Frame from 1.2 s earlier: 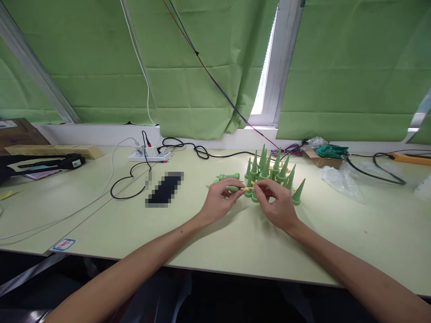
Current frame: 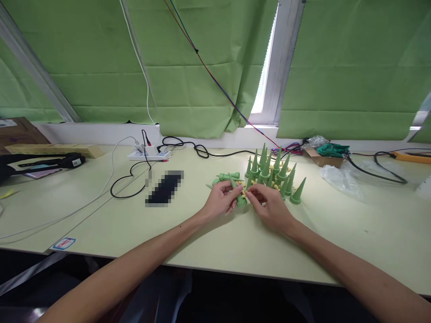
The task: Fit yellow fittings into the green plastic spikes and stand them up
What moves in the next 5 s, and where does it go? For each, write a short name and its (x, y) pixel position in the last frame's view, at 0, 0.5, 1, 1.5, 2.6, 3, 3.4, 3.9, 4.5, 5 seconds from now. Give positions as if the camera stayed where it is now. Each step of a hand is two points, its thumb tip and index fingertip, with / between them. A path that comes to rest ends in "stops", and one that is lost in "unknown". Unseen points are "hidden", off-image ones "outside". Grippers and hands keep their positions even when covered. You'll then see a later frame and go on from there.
left hand: (245, 186)/(242, 194) (244, 186)/(240, 196) (247, 194)/(247, 192) (243, 194)/(248, 191) stops
right hand: (247, 193)/(248, 198) (247, 193)/(248, 199) (248, 192)/(248, 194) (248, 191)/(247, 192) (250, 189)/(249, 195) (249, 187)/(257, 202) (250, 187)/(256, 203) (248, 190)/(251, 198) (248, 190)/(248, 195) (249, 189)/(256, 203)

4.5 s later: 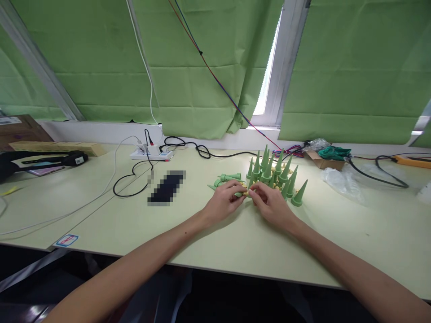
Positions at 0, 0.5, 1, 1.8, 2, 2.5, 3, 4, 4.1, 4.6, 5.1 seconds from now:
right hand: (250, 191)/(250, 196) (250, 190)/(258, 204) (249, 193)/(250, 198) (250, 192)/(250, 198) (250, 193)/(252, 200) (251, 191)/(258, 205) (250, 193)/(251, 199) (251, 191)/(256, 203) (250, 191)/(253, 202) (251, 193)/(252, 201) (251, 191)/(259, 203)

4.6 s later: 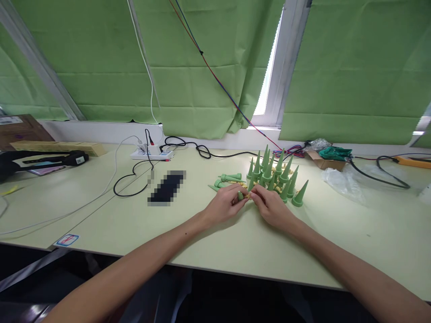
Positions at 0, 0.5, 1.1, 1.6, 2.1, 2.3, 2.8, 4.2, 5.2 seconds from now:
right hand: (251, 193)/(253, 201) (251, 191)/(259, 204) (251, 193)/(251, 200) (251, 193)/(257, 204) (250, 194)/(248, 197) (251, 194)/(249, 198) (253, 195)/(252, 201) (252, 192)/(259, 204) (244, 206)/(256, 216)

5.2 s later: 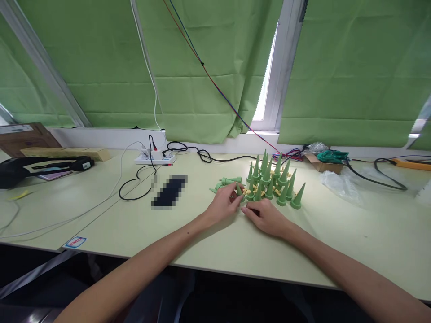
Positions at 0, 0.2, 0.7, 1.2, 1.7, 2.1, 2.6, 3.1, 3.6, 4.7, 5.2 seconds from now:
green plastic spike: (240, 193) (240, 192) (233, 181) (248, 152) (252, 154) (253, 155) (253, 155) (251, 160) stops
green plastic spike: (228, 181) (228, 181) (228, 181) (228, 181) (228, 181) (228, 181) (228, 181) (228, 181) (228, 181) (235, 175) (236, 178)
left hand: (243, 196)/(245, 194) (244, 194)/(243, 193) (238, 180)/(235, 182) (250, 150)/(248, 151) (255, 154)/(252, 156) (255, 156)/(252, 157) (255, 157)/(252, 159) (254, 163)/(251, 164) (239, 171)/(239, 168) (234, 179)/(232, 177) (242, 183)/(232, 184)

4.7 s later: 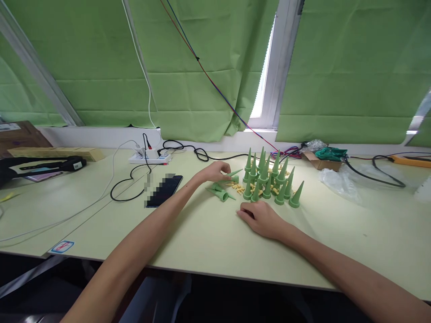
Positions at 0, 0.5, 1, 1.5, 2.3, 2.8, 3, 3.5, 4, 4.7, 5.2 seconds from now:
green plastic spike: (232, 174) (232, 178) (230, 194) (230, 199) stops
small yellow fitting: hidden hidden hidden hidden hidden hidden hidden (232, 173) (236, 182) (245, 200) (244, 201)
left hand: (231, 178)/(229, 176) (239, 183)/(228, 184) (238, 198)/(227, 196) (229, 179)/(232, 187) (224, 184)/(230, 186) (224, 185)/(231, 187) (227, 185)/(231, 188) (230, 173)/(232, 175) (231, 190)/(240, 187) (239, 207)/(250, 194) (232, 191)/(229, 181)
right hand: (241, 211)/(250, 220) (240, 212)/(249, 221) (241, 211)/(248, 220) (242, 210)/(248, 219) (241, 210)/(251, 218) (241, 211)/(251, 218) (241, 211)/(251, 218) (242, 210)/(250, 218) (245, 199)/(245, 205) (245, 201)/(247, 211) (244, 200)/(253, 213)

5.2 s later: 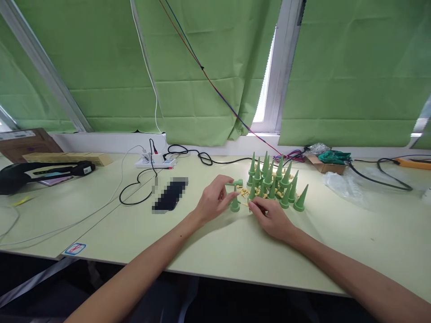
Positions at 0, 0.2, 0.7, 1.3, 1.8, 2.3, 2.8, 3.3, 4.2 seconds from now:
left hand: (238, 194)/(235, 184) (240, 194)/(237, 189) (242, 198)/(240, 204) (246, 198)/(244, 204) (246, 197)/(244, 205) (246, 198)/(244, 204) (246, 198)/(245, 205) (246, 204)/(247, 205) (244, 200)/(240, 204)
right hand: (250, 203)/(259, 216) (250, 202)/(261, 216) (250, 202)/(252, 213) (248, 205)/(248, 211) (248, 205)/(248, 211) (248, 205)/(248, 212) (249, 204)/(250, 213) (249, 203)/(254, 215) (248, 206)/(244, 204)

